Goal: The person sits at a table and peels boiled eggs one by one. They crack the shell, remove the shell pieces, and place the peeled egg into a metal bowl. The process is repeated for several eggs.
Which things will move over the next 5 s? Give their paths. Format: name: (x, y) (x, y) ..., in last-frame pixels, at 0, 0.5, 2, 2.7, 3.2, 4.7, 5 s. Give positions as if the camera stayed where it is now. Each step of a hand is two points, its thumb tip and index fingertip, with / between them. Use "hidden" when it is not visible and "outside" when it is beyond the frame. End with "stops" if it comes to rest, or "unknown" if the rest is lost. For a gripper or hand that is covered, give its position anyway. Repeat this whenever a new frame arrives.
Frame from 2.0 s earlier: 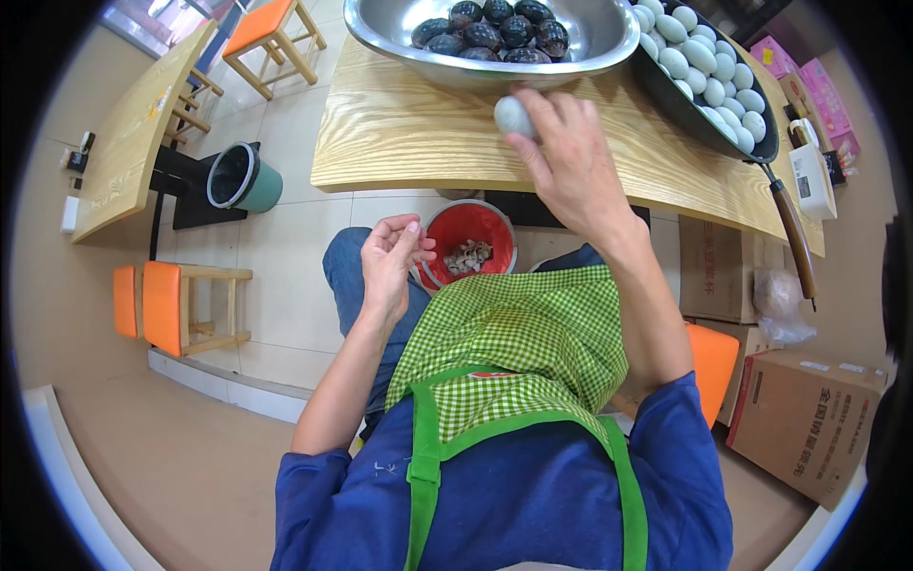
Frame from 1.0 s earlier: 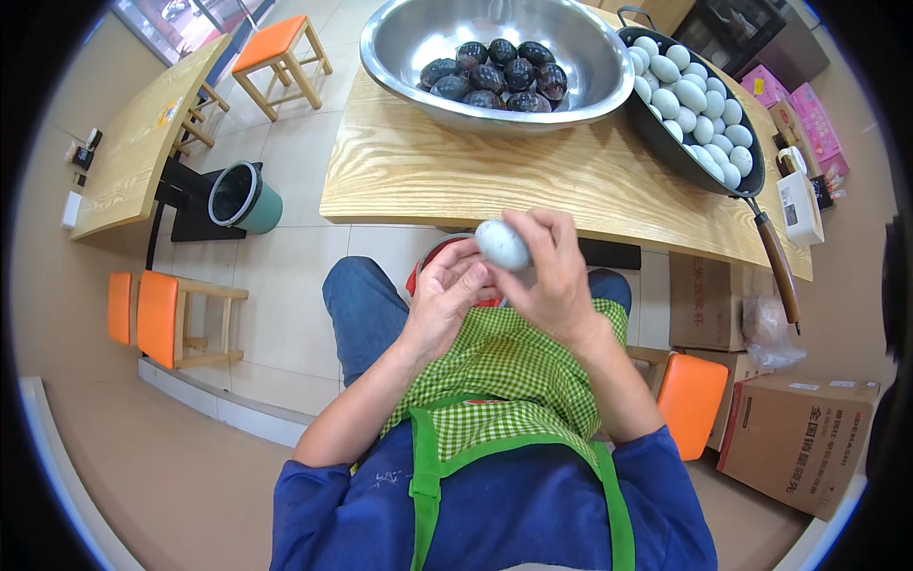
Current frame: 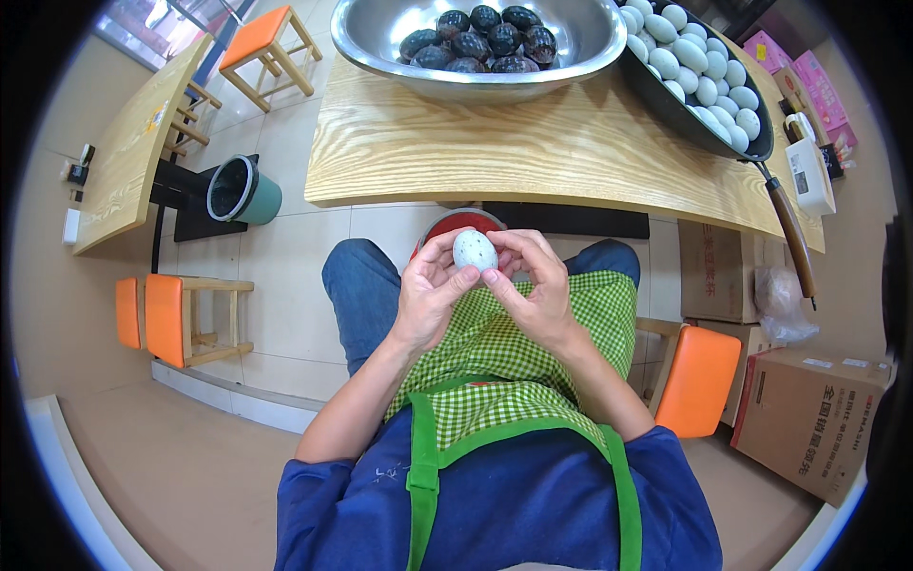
pale blue preserved egg: (475, 253) (475, 254) (468, 258) (448, 252) (460, 258) (457, 266) (457, 268)
left hand: (476, 269)/(470, 230) (479, 272)/(470, 228) (474, 267)/(473, 236) (433, 241)/(447, 230) (448, 248)/(459, 237) (463, 279)/(459, 245) (462, 283)/(460, 250)
right hand: (487, 274)/(495, 235) (493, 268)/(494, 236) (489, 256)/(487, 239) (485, 252)/(486, 241) (473, 256)/(463, 235) (478, 260)/(463, 248) (482, 263)/(466, 253)

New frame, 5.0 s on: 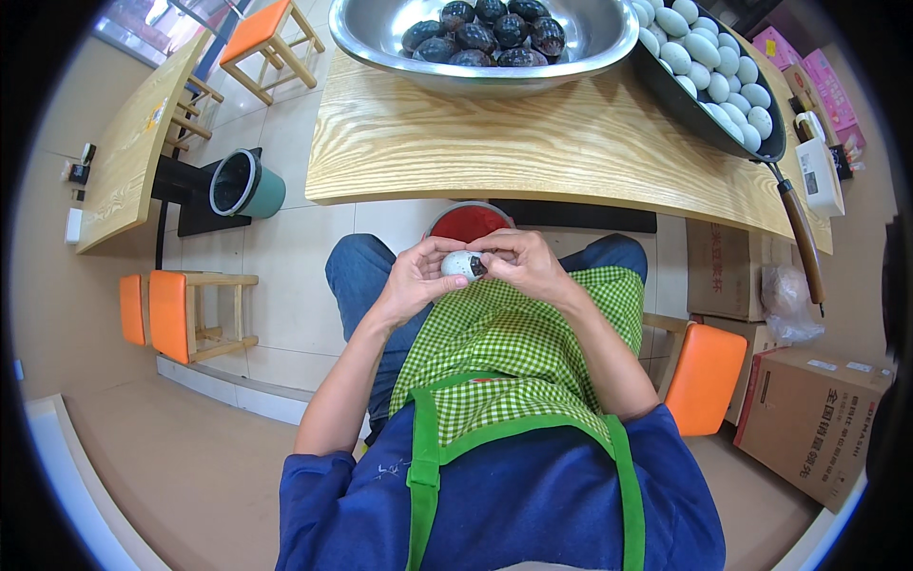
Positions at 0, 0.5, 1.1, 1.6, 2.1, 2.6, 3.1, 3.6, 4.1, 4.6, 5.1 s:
pale blue preserved egg: (462, 266) (465, 265) (458, 251) (462, 251) (464, 258) (446, 249) (453, 247) stops
left hand: (467, 280)/(465, 247) (466, 282)/(465, 246) (471, 269)/(449, 235) (475, 272)/(452, 237) (474, 277)/(457, 244) (445, 250)/(440, 236) (451, 251)/(445, 232) (467, 264)/(452, 234) stops
right hand: (487, 260)/(472, 249) (491, 256)/(476, 248) (479, 251)/(469, 234) (486, 254)/(473, 235) (484, 259)/(473, 245) (480, 241)/(479, 234) (463, 249)/(457, 232) (472, 252)/(464, 234) stops

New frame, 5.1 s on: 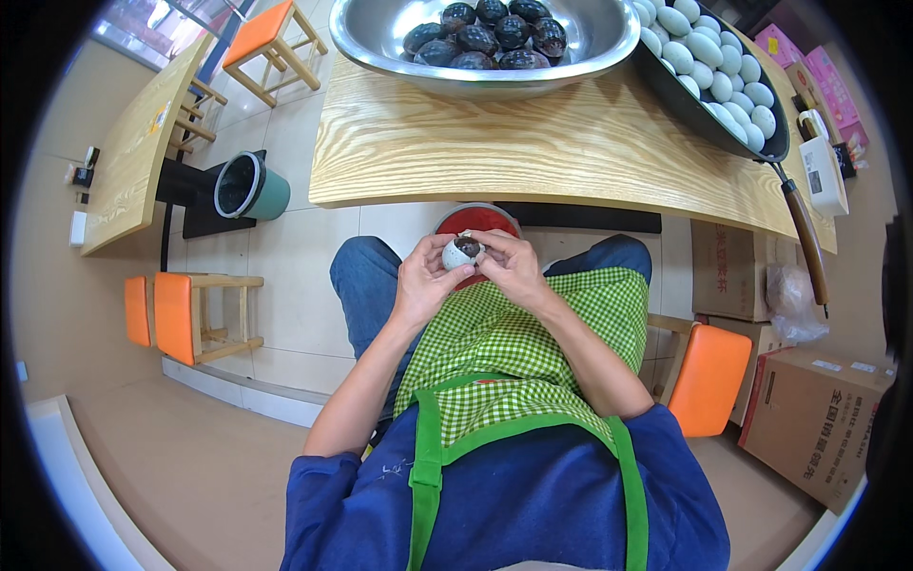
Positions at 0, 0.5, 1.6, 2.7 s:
pale blue preserved egg: (462, 253) (463, 251) (462, 251) (444, 251)
left hand: (471, 267)/(456, 238) (475, 264)/(458, 234) (472, 265)/(464, 234) (434, 256)/(443, 235)

